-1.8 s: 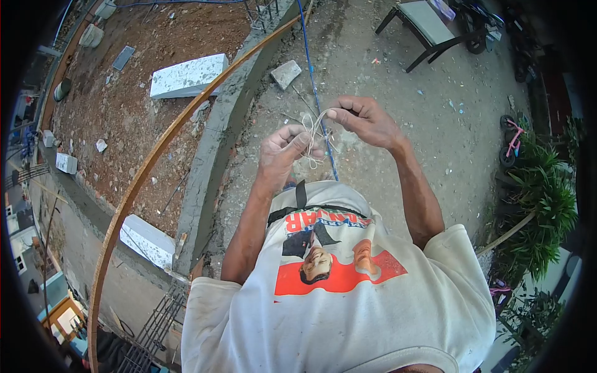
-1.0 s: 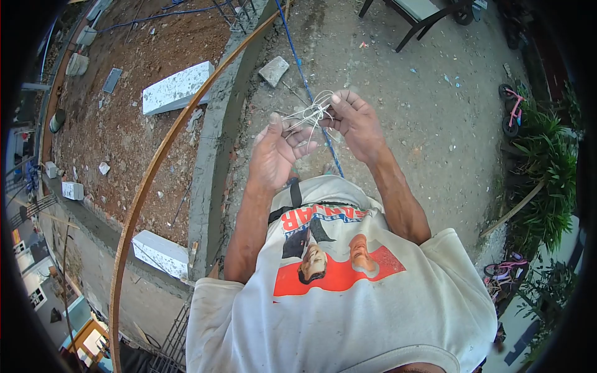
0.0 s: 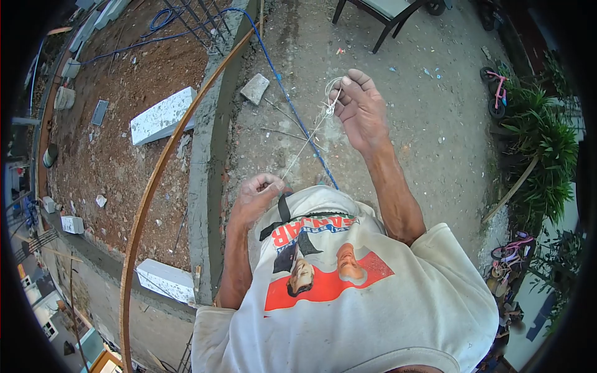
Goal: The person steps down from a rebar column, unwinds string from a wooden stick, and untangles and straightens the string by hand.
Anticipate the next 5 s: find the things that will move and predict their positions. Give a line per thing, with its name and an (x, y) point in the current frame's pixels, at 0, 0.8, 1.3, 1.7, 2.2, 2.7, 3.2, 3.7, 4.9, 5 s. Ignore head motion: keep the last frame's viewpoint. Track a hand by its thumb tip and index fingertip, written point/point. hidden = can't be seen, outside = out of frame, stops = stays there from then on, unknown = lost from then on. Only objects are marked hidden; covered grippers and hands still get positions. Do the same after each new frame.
tangled white string: (329, 108) (303, 114) (294, 122) (294, 125) (296, 127) (295, 120) (298, 125) (289, 126) stops
left hand: (282, 183)/(283, 184) (301, 126)/(302, 125) (288, 125)/(288, 120) (291, 131)/(290, 127) (293, 135)/(292, 133) (281, 121)/(278, 116) (294, 128)/(295, 129) (275, 118)/(279, 119) (278, 109)/(274, 109) (279, 107)/(274, 106)
right hand: (348, 81)/(352, 74) (315, 97)/(323, 85) (327, 104)/(337, 83) (306, 125)/(304, 96) (305, 131)/(304, 106) (313, 122)/(312, 96) (308, 128)/(304, 102) (307, 123)/(304, 100) (297, 115)/(300, 104) (291, 132)/(290, 119)

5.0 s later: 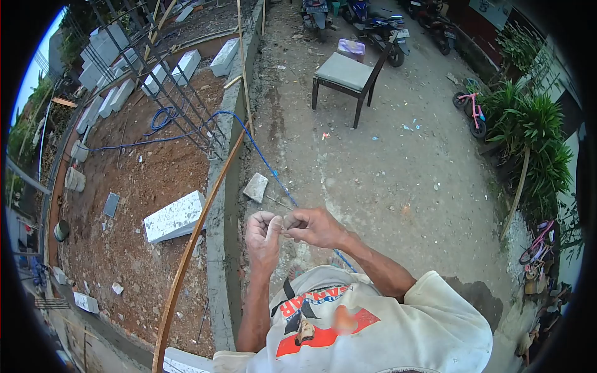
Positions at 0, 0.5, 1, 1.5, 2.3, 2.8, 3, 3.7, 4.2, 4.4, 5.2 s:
tangled white string: (284, 229) (285, 207) (275, 214) (284, 220) (276, 216) (274, 219) (271, 221) (277, 224) (261, 227) (252, 229) (247, 209)
left hand: (276, 218)/(272, 217) (270, 209)/(269, 208) (278, 216)/(275, 212) (283, 223)/(282, 220) (255, 223)/(266, 224) (254, 226)/(269, 227) (271, 226)/(273, 222) (258, 224)/(271, 223) (235, 222)/(250, 224) (242, 225)/(247, 226) (239, 217)/(244, 213)
right hand: (289, 235)/(287, 225) (288, 211)/(290, 211) (287, 221)/(287, 217) (291, 212)/(292, 211) (317, 176)/(314, 174) (280, 226)/(283, 225) (280, 227)/(283, 224) (285, 215)/(287, 210) (277, 229)/(273, 217) (259, 230)/(257, 222) (264, 153)/(262, 155)

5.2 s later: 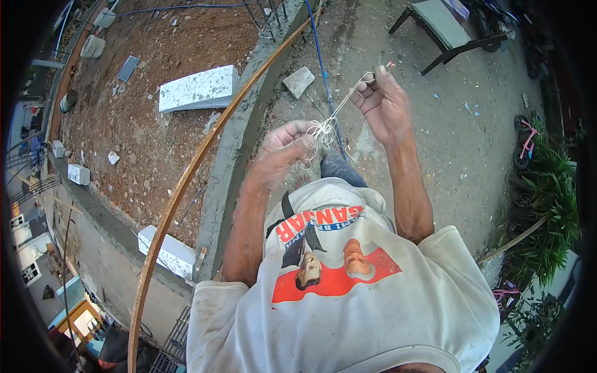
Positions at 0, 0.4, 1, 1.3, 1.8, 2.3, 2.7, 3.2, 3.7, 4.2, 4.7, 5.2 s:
tangled white string: (324, 129) (310, 79) (332, 65) (338, 51) (302, 73) (313, 33) (330, 42) (324, 41) (319, 33) (306, 26) (284, 22) (270, 14)
left hand: (310, 136)/(315, 131) (295, 80)/(299, 77) (317, 49)/(321, 57) (321, 53)/(325, 62) (251, 39)/(261, 48) (241, 38)/(251, 44) (306, 51)/(312, 49) (316, 44)/(319, 46) (298, 39)/(306, 42) (259, 25)/(271, 23) (226, 12)/(242, 4) (209, 12)/(214, 2)
right hand: (379, 70)/(372, 69) (343, 57)/(347, 37) (341, 47)/(343, 51) (345, 34)/(345, 38) (342, 100)/(333, 90) (369, 19)/(357, 26) (351, 12)/(340, 23) (367, 12)/(352, 20) (386, 15)/(381, 24) (426, 28)/(400, 21) (456, 73)/(426, 40) (501, 118)/(488, 78)

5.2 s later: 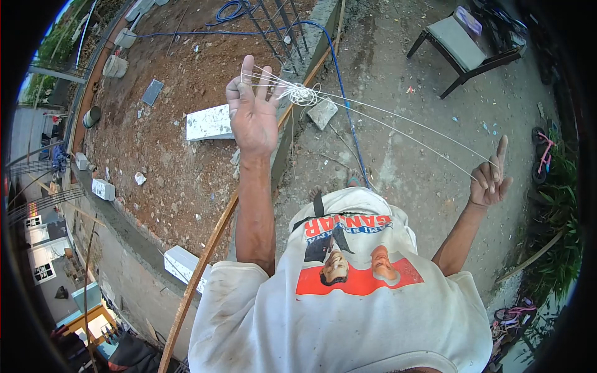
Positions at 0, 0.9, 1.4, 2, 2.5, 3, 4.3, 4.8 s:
tangled white string: (300, 95) (355, 115) (416, 108) (387, 112) (382, 115) (378, 125) (395, 119) (397, 125)
left hand: (239, 87)/(243, 75) (293, 101)/(278, 74) (288, 130)/(284, 120) (387, 112)/(382, 108) (370, 112)/(368, 97) (376, 125)/(375, 122) (389, 122)/(390, 116) (385, 132)/(394, 134)
right hand: (509, 179)/(501, 134) (379, 128)/(383, 121) (448, 102)/(446, 97) (403, 109)/(401, 91) (396, 112)/(395, 90) (392, 123)/(394, 100) (406, 100)/(403, 106) (412, 103)/(415, 99)

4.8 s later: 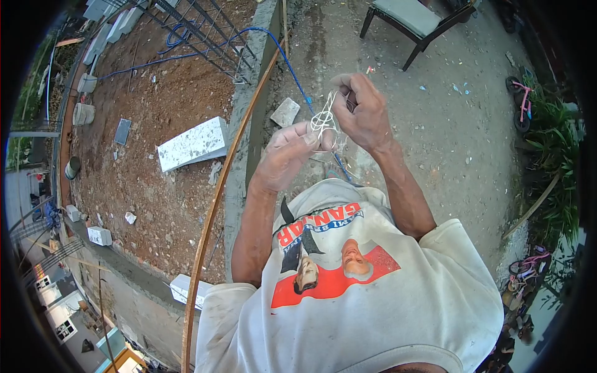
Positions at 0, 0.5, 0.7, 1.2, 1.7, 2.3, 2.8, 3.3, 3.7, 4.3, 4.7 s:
tangled white string: (324, 122) (320, 120) (316, 89) (304, 77) (330, 82) (404, 33) (421, 12) outside outside outside outside
left hand: (308, 135)/(322, 133) (227, 114)/(233, 126) (201, 120)/(208, 122) (155, 117)/(165, 112) (143, 109)/(153, 118) (234, 38)/(220, 31) (405, 24)/(413, 36) outside outside outside outside
right hand: (338, 93)/(339, 87) (394, 66)/(377, 70) (435, 63)/(399, 59) (479, 75)/(429, 67) (490, 82)/(465, 69) unknown

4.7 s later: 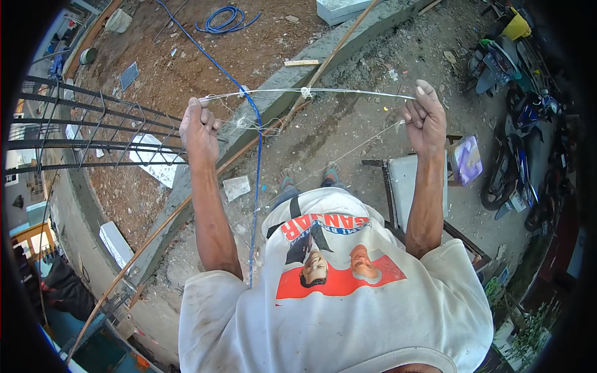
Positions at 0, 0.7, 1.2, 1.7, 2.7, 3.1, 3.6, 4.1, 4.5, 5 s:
tangled white string: (304, 93) (297, 102) (314, 82) (340, 81) (344, 100) (330, 113) (359, 78) (324, 69) (307, 103) (315, 85)
left hand: (192, 100)/(204, 103) (153, 73)/(160, 74) outside outside outside outside outside outside/(353, 10) outside/(302, 9) outside/(273, 6)
right hand: (421, 89)/(417, 84) (447, 152)/(445, 148) (429, 179)/(424, 178) (442, 188)/(439, 193) (441, 199)/(440, 200) (421, 197)/(422, 199) (348, 89)/(372, 59) (330, 76)/(338, 59) (363, 82)/(375, 71) (379, 78)/(366, 83)

